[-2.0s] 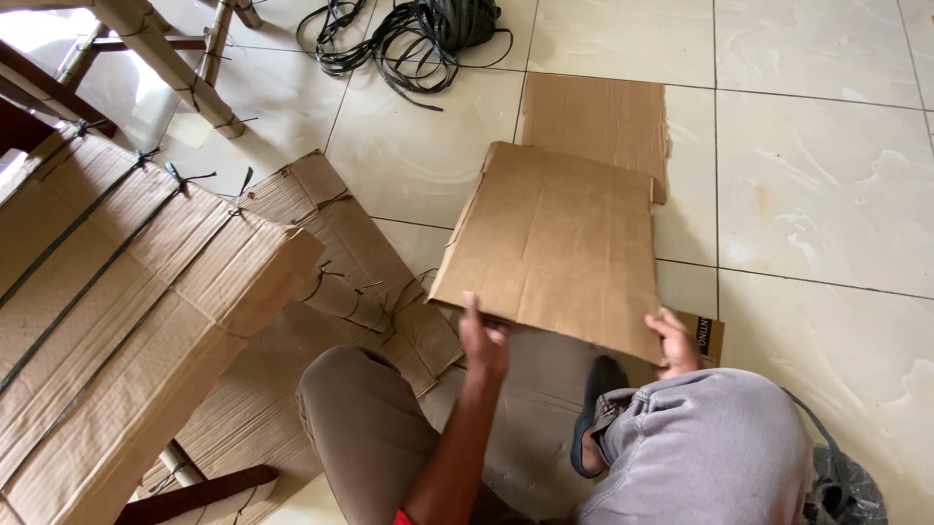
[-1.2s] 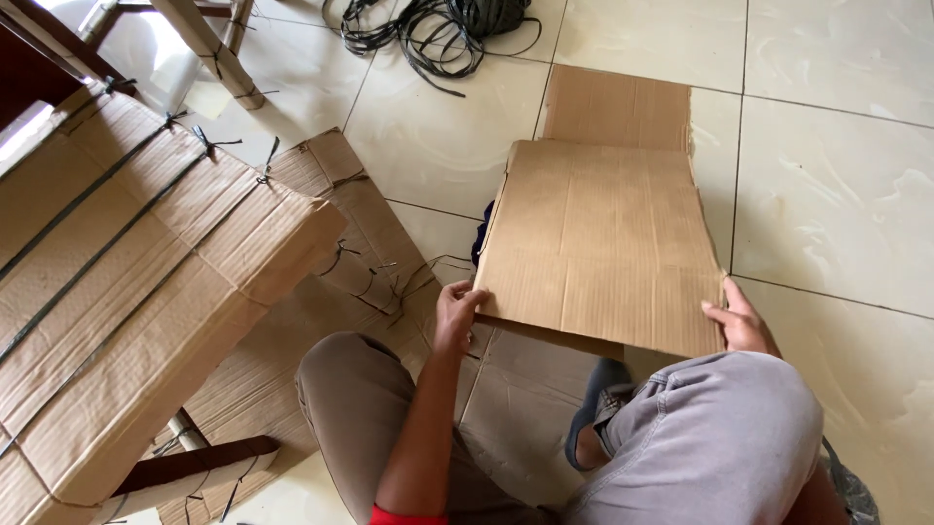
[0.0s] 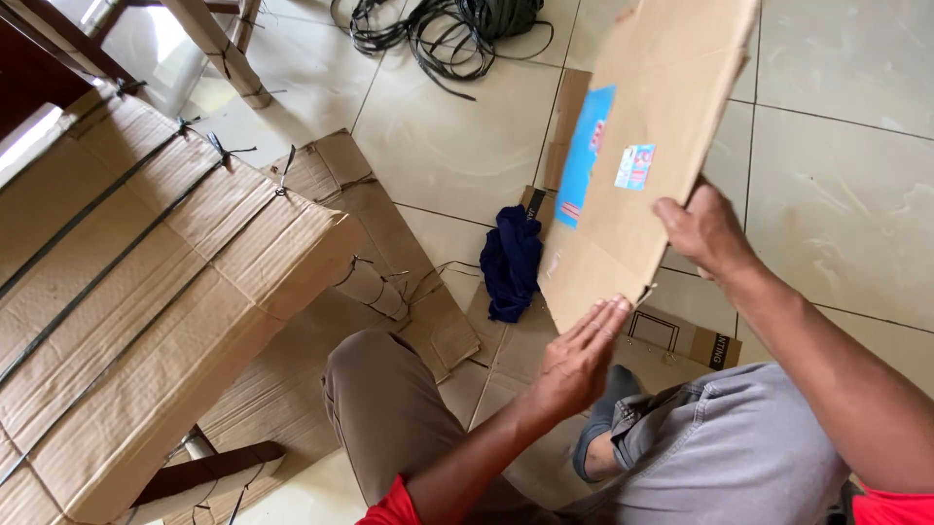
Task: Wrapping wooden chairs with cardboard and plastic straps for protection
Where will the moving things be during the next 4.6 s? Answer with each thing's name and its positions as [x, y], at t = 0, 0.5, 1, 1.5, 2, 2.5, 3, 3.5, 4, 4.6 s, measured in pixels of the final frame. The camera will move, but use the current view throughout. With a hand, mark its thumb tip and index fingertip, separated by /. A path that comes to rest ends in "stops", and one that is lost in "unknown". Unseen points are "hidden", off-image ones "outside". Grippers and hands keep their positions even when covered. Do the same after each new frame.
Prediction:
folded cardboard sheet with blue label: [642, 153] [616, 153] [601, 129] [520, 103] [47, 37] outside hidden hidden outside outside
left hand: [606, 335]/[630, 302] [624, 350]/[626, 320] [630, 353]/[630, 331] [800, 171]/[516, 110] unknown
right hand: [650, 203]/[662, 202] [665, 181]/[672, 177] [643, 172]/[653, 174] [673, 263]/[665, 230] unknown

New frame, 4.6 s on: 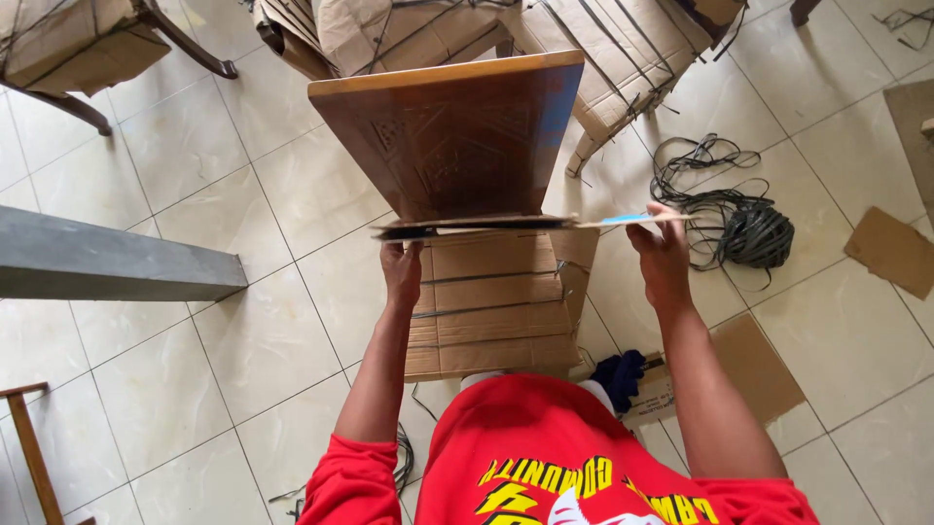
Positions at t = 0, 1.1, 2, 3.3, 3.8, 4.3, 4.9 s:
folded cardboard sheet with blue label: [525, 225] [467, 144] [464, 150] [584, 207] [566, 220] [589, 246] [585, 289]
left hand: [420, 242]/[414, 226] [366, 147]/[349, 142] [370, 138]/[337, 135] [546, 300]/[555, 260] [579, 352]/[566, 273] [599, 378]/[603, 303] [591, 332]/[569, 284]
right hand: [629, 226]/[650, 206] [555, 139]/[576, 93] [563, 151]/[588, 117] [572, 230]/[594, 206] [568, 267]/[588, 238] [612, 299]/[619, 273] [670, 336]/[643, 308]

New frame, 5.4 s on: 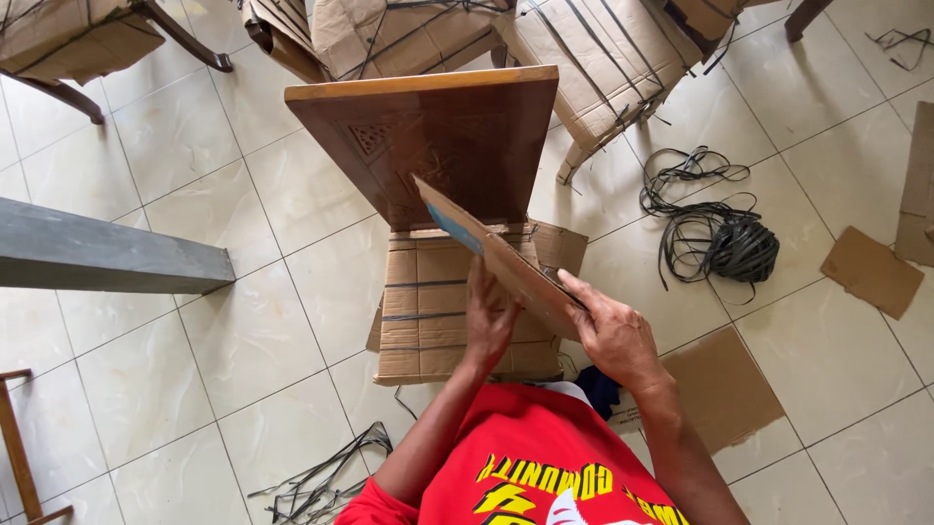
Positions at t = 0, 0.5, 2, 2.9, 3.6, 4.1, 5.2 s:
folded cardboard sheet with blue label: [504, 270] [521, 271] [618, 261] [542, 181] [541, 147] [514, 134] [498, 149]
left hand: [527, 292]/[482, 252] [510, 278]/[501, 259] [542, 316]/[541, 311] [479, 239]/[473, 225] [499, 174]/[474, 167] [534, 150]/[484, 158] [548, 138]/[500, 152]
right hand: [572, 308]/[557, 275] [578, 319]/[574, 280] [650, 342]/[683, 282] [584, 224]/[591, 167] [574, 105]/[578, 102] [559, 107]/[573, 102] [584, 158]/[560, 148]

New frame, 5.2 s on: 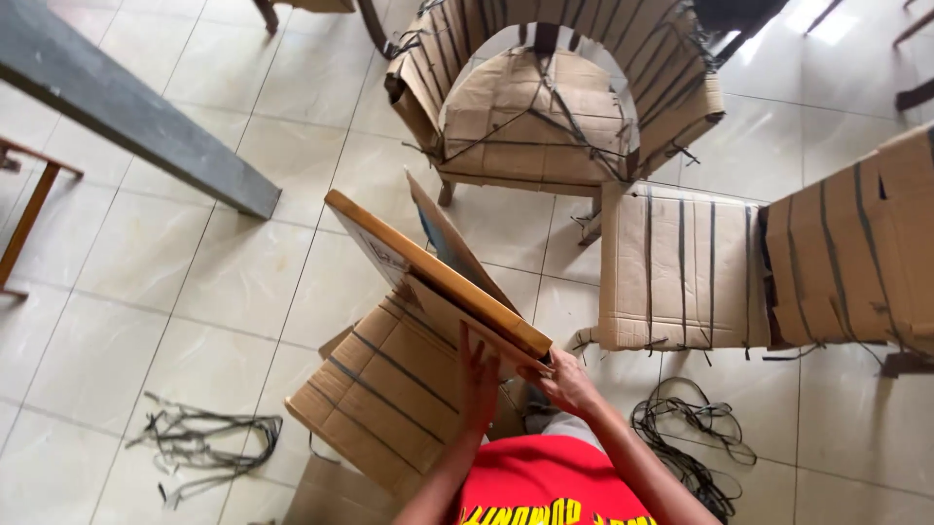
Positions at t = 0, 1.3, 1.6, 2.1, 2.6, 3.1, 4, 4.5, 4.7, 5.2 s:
folded cardboard sheet with blue label: [470, 314] [535, 372] [532, 376] [543, 428] [650, 460] outside outside outside outside outside
left hand: [500, 351]/[466, 318] [486, 346]/[464, 311] [517, 418]/[496, 381] [523, 478]/[510, 431] [516, 506]/[476, 506] outside/[460, 519] outside outside outside [554, 521]/[556, 517]
right hand: [535, 378]/[528, 349] [571, 407]/[580, 406] [568, 437]/[576, 428] [568, 508]/[572, 506] outside outside outside outside outside outside

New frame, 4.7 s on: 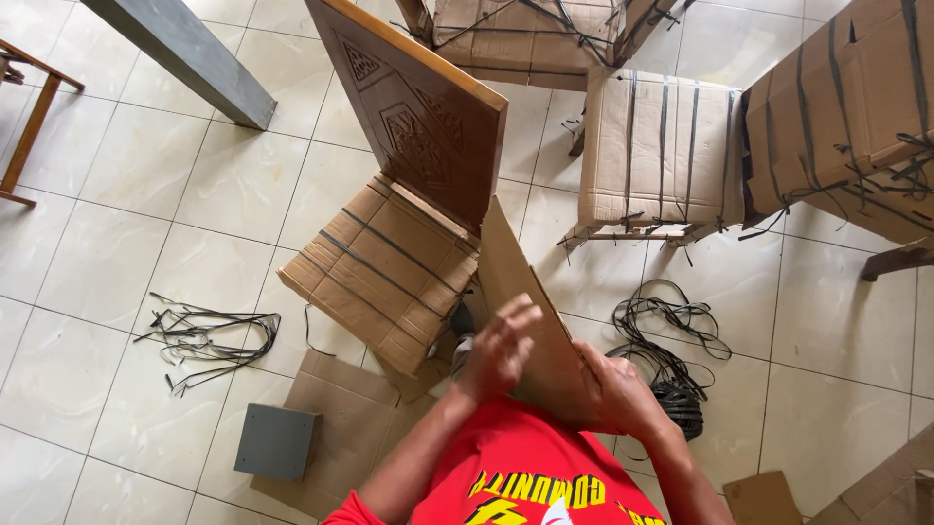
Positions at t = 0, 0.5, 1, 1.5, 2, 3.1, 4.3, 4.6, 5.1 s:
folded cardboard sheet with blue label: [533, 328] [543, 340] [548, 316] [520, 245] [495, 222] [410, 137] [381, 103] [388, 107] [386, 125]
wooden chair with carved back and wrapped seat: [429, 216] [429, 216] [429, 216] [429, 216] [429, 216] [429, 216] [388, 206] [385, 192] [371, 185]
left hand: [525, 335]/[536, 313] [508, 296]/[509, 289] [512, 288]/[515, 281] [470, 230]/[469, 225] [424, 198]/[424, 190] [368, 100]/[364, 95] [411, 111]/[378, 79] [421, 119]/[393, 82] [410, 140]/[386, 100]
right hand: [584, 370]/[577, 345] [602, 367]/[588, 339] [606, 351]/[592, 326] [594, 279]/[587, 252] [598, 237]/[604, 231] [503, 117]/[472, 82] [453, 125]/[482, 130] [459, 140]/[484, 150] [432, 178]/[452, 168]

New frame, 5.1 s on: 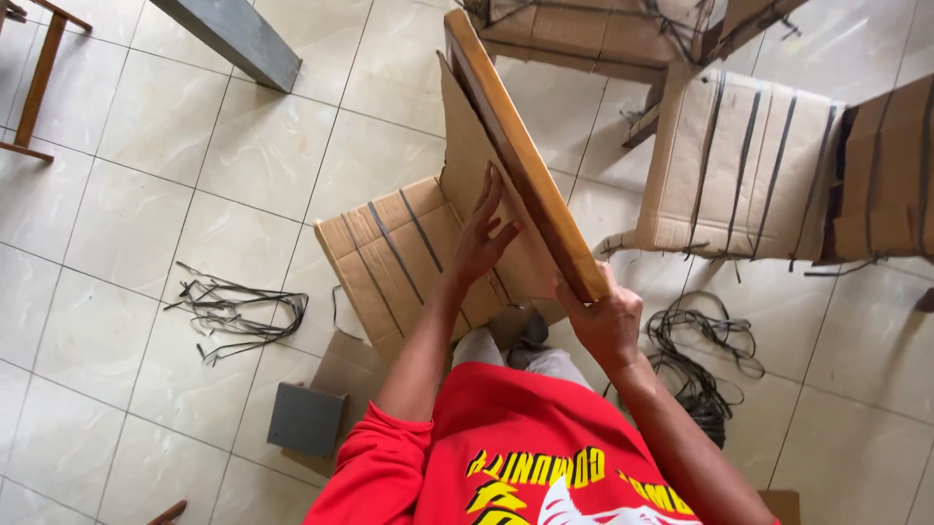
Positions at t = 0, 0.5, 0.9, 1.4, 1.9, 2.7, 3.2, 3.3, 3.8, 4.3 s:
folded cardboard sheet with blue label: [499, 204] [475, 195] [461, 198] [473, 208] [479, 214] [475, 205] [480, 207] [479, 206] [484, 214] [482, 221]
wooden chair with carved back and wrapped seat: [455, 241] [439, 233] [434, 241] stops
left hand: [522, 220]/[497, 167] [536, 252]/[494, 167] [528, 260]/[483, 183] [515, 267]/[476, 202] [509, 280]/[475, 218] [519, 286]/[502, 230] [516, 290]/[501, 233] [512, 289]/[496, 236] [499, 301]/[489, 249] [480, 314]/[477, 269]
right hand: [552, 281]/[578, 273] [555, 286]/[573, 289] [541, 284]/[552, 277] [531, 306]/[564, 294] [533, 312]/[576, 299] [537, 302]/[558, 282] [537, 307]/[557, 290] [534, 307]/[557, 290] [531, 317]/[569, 299] [530, 319]/[572, 300]

